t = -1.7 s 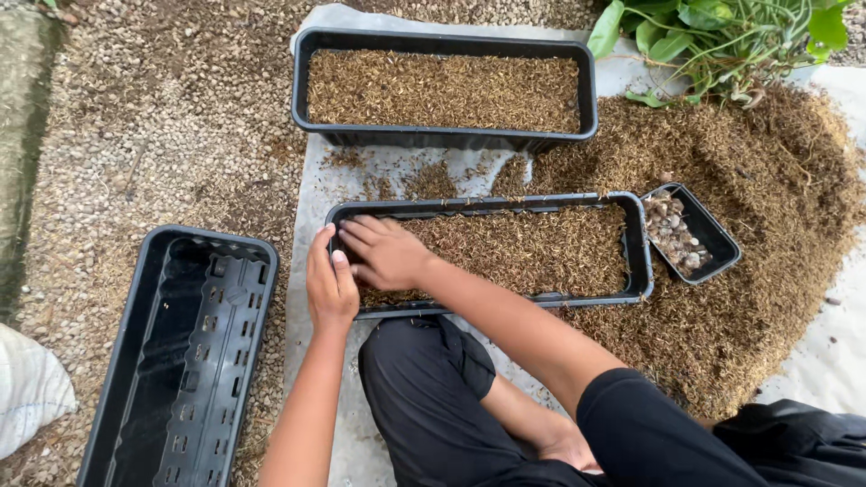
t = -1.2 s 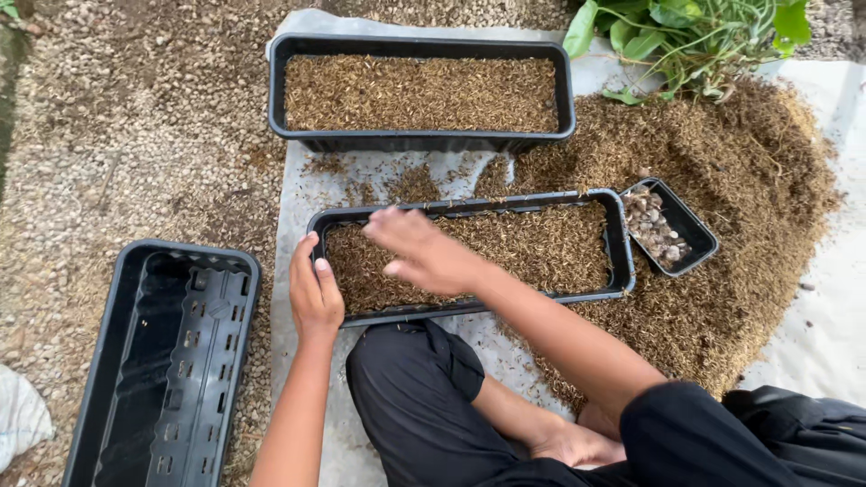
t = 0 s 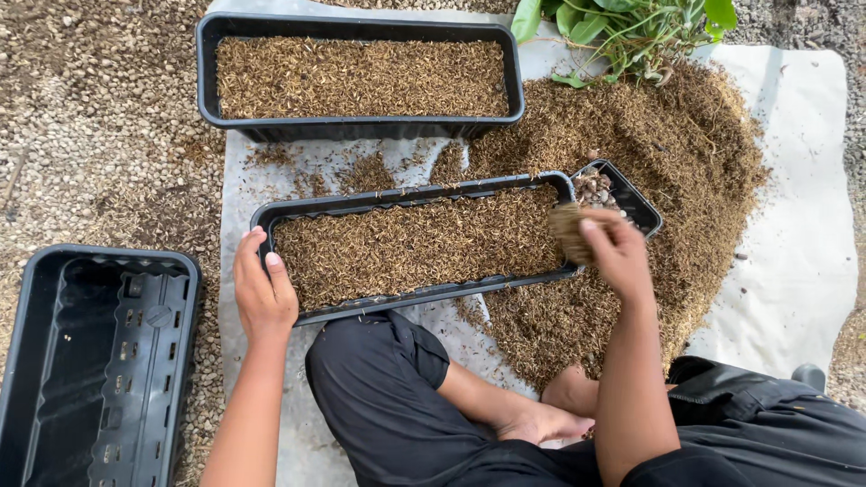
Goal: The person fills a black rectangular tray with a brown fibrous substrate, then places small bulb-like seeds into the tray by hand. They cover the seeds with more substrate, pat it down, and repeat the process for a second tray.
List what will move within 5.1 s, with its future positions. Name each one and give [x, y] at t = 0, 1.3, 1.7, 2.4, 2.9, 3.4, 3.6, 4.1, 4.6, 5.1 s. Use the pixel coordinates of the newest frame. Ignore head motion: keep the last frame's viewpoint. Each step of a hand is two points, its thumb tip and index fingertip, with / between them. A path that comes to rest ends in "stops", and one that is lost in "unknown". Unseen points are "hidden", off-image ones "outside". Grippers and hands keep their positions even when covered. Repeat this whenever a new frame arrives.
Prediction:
long black planter tray with substrate: [417, 248] [417, 248] [417, 248] [388, 217] [278, 222] [152, 173] [136, 155] stops
long black planter tray with substrate: [360, 77] [360, 77] [360, 77] [360, 77] [360, 77] [360, 77] [360, 77] [369, 78] [423, 152] [489, 236]
left hand: [270, 255]/[264, 236] [269, 253]/[260, 235] [261, 254]/[260, 233] [203, 182]/[191, 171] [62, 188]/[70, 165] [113, 224]/[79, 220] [138, 244]/[136, 244] [140, 250]/[137, 255] [133, 234]/[113, 222] [408, 216]/[388, 193]
right hand: [584, 223]/[579, 214] [300, 278]/[279, 257] [381, 252]/[367, 216] [533, 239]/[531, 238] [428, 261]/[429, 255] [284, 242]/[292, 239] [310, 239]/[315, 241] [475, 114]/[475, 126] [506, 236]/[514, 239] [575, 303]/[571, 306]

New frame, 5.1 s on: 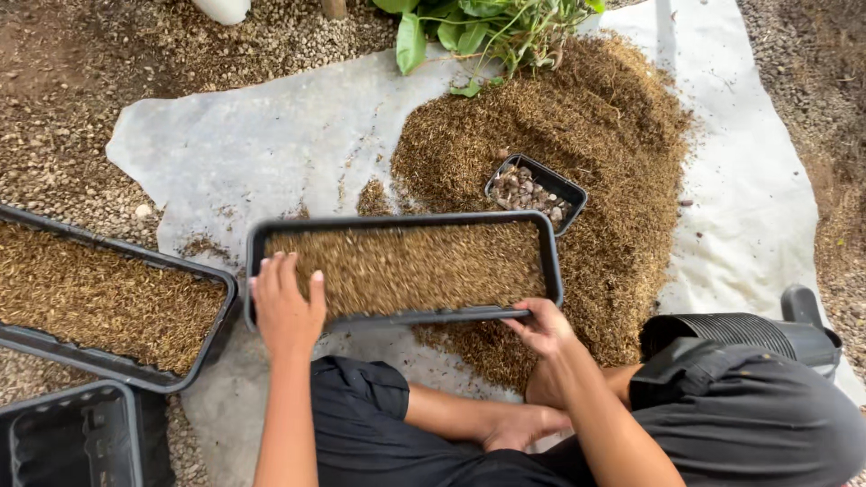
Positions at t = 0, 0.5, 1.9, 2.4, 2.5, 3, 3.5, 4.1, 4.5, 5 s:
long black planter tray with substrate: [405, 268] [400, 288] stops
small bulb-like seed: hidden hidden hidden [528, 166] [485, 166] [342, 304] hidden hidden hidden hidden
left hand: [319, 273]/[297, 256] [355, 297]/[328, 285] [377, 303]/[340, 315] [341, 317]/[338, 326] [340, 316]/[340, 326] [345, 319]/[343, 325] [329, 330]/[303, 306] [351, 282]/[325, 258] [394, 320]/[358, 285] [381, 333]/[351, 277]
right hand: [518, 303]/[518, 305] [467, 247]/[477, 227] [530, 199]/[534, 189] [531, 171]/[536, 163] [489, 171]/[492, 161] [347, 300]/[339, 298] [341, 294]/[323, 297] [373, 261]/[367, 257] [518, 170]/[517, 163] [503, 198]/[508, 165]

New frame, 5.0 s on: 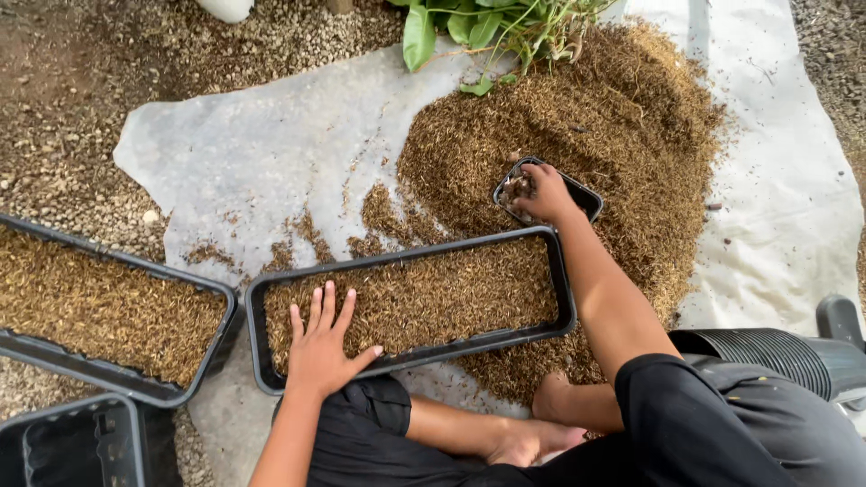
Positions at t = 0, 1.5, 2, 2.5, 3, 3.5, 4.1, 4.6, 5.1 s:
few small sprouted bulbs: hidden [569, 199] [463, 296] [507, 285] [485, 293] [513, 272] [521, 270] [497, 288] [503, 293]
left hand: [383, 348]/[353, 290] [491, 350]/[458, 294] [477, 353]/[451, 309] [478, 360]/[449, 301] [483, 361]/[444, 301] [486, 371]/[442, 302] [551, 348]/[510, 288] [551, 362]/[505, 306] [531, 374]/[496, 326]
right hand: [515, 204]/[521, 168] [564, 200]/[567, 185] [470, 308]/[459, 294] [510, 303]/[497, 284] [491, 305]/[482, 289] [513, 283]/[507, 265] [523, 275]/[520, 257] [501, 291]/[495, 287] [510, 303]/[504, 294]

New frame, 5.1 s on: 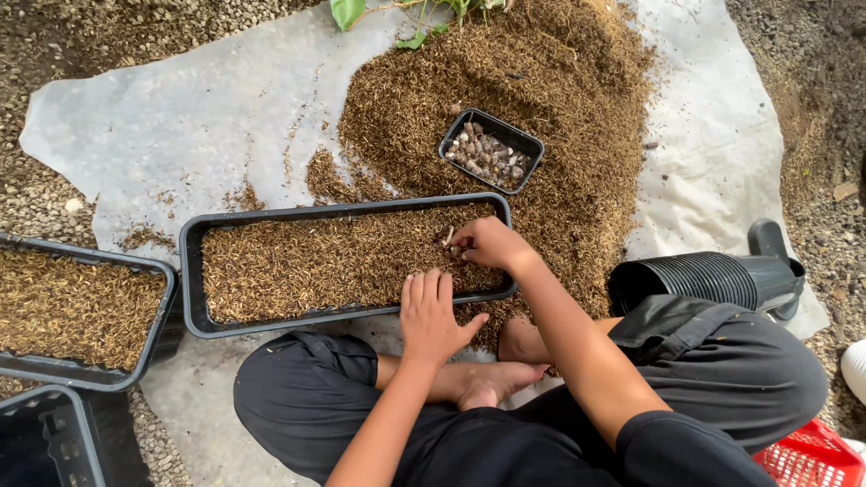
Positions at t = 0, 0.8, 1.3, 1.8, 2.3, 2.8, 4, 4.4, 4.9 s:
few small sprouted bulbs: [455, 246] [489, 235] [481, 243] [350, 266] hidden hidden hidden hidden hidden
left hand: [485, 318]/[448, 277] [483, 285]/[450, 248] [473, 288]/[443, 242] [405, 300]/[351, 282] [394, 313]/[344, 283] [408, 296]/[356, 248] [390, 330]/[366, 261] stops
right hand: [462, 255]/[456, 247] [489, 235]/[485, 233] [483, 253]/[484, 244] [354, 270]/[349, 261] [348, 273]/[348, 273] [507, 140]/[508, 129] [514, 180]/[514, 177] [510, 154]/[498, 136] [493, 150]/[476, 141]

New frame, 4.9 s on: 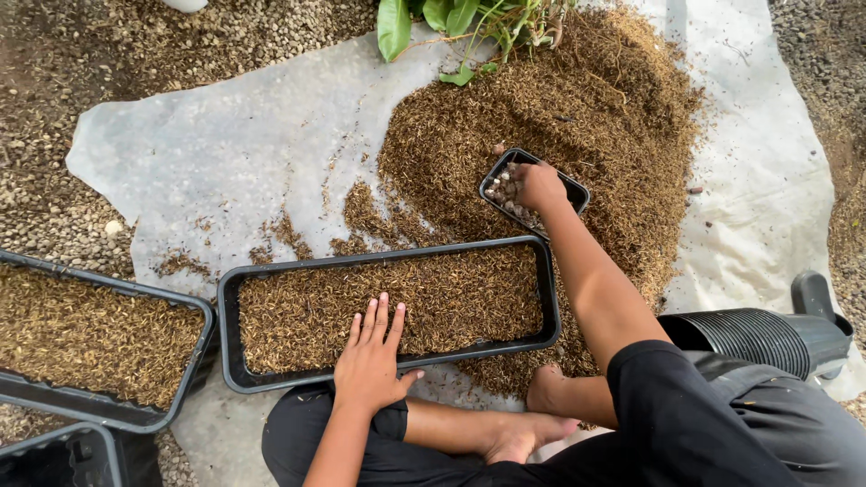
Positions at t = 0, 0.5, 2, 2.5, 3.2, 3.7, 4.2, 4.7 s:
left hand: [423, 373]/[401, 304] [423, 374]/[401, 305] [308, 368]/[251, 369] [297, 364]/[259, 362] [288, 368]/[232, 355] [319, 361]/[280, 335] [304, 340]/[266, 320] [301, 340]/[259, 315]
right hand: [531, 190]/[514, 178] [536, 192]/[527, 198] [271, 358]/[271, 346] [265, 349]/[259, 341] [269, 352]/[241, 324] [587, 213]/[587, 216] [568, 285]/[558, 273] [563, 258]/[559, 262]

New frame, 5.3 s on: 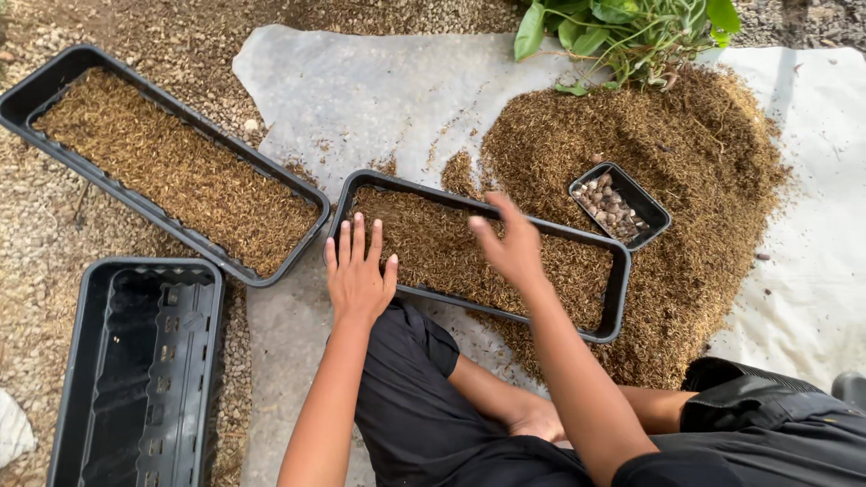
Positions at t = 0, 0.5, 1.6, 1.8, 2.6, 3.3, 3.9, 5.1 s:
left hand: [395, 254]/[378, 221] [467, 257]/[464, 227] [408, 249]/[381, 211] [407, 248]/[381, 211] [405, 249]/[378, 209] [354, 255]/[324, 250] [334, 238]/[321, 241] [332, 245]/[323, 251]
right hand: [476, 223]/[487, 196] [619, 261]/[629, 254] [660, 267]/[650, 274] [684, 253]/[669, 257] [618, 266]/[617, 266] [631, 272]/[616, 283] [642, 268]/[628, 281] [627, 269]/[614, 284]

